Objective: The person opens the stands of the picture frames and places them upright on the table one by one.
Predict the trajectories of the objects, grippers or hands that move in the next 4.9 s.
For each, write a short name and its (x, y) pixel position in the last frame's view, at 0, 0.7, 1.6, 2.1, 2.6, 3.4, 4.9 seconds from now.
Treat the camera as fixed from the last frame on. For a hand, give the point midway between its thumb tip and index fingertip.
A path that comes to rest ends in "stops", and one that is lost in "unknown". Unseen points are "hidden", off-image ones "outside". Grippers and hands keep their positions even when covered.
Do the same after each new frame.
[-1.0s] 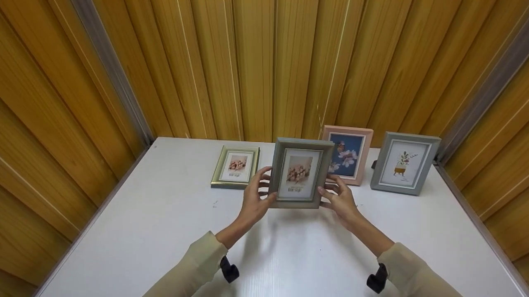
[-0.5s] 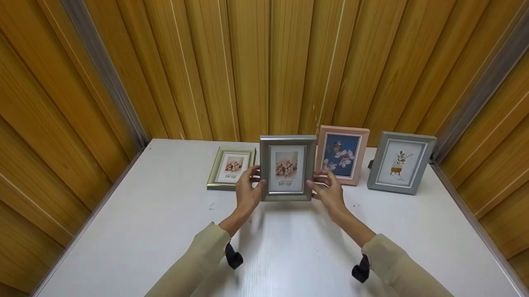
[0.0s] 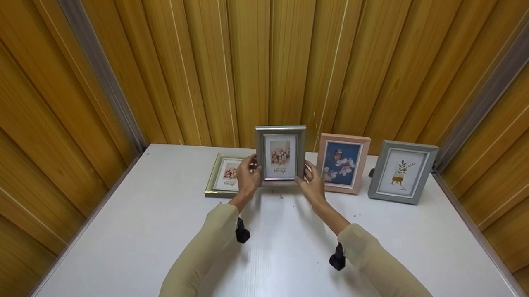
pale gold picture frame with flower bouquet photo: (230, 175) (230, 175) (230, 175) (232, 174) (231, 174) (232, 185) (289, 196)
left hand: (263, 164) (268, 165) (228, 178) (215, 184) (219, 188) (218, 201) (269, 214)
right hand: (306, 172) (307, 176) (293, 193) (255, 195) (247, 197) (263, 196) (314, 206)

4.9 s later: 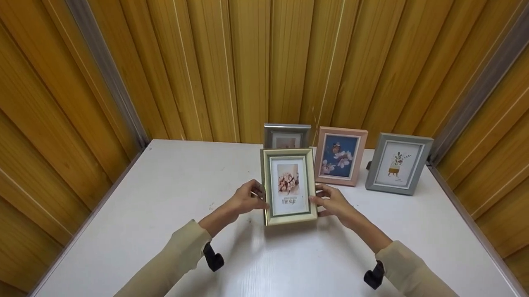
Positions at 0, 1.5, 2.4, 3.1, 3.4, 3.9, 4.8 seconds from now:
pale gold picture frame with flower bouquet photo: (288, 186) (303, 190) (305, 191) (299, 189) (294, 188) (290, 188) (265, 185)
left hand: (270, 203) (303, 210) (286, 198) (280, 194) (281, 188) (275, 193) (248, 189)
right hand: (313, 196) (300, 209) (304, 210) (308, 210) (309, 209) (314, 203) (291, 195)

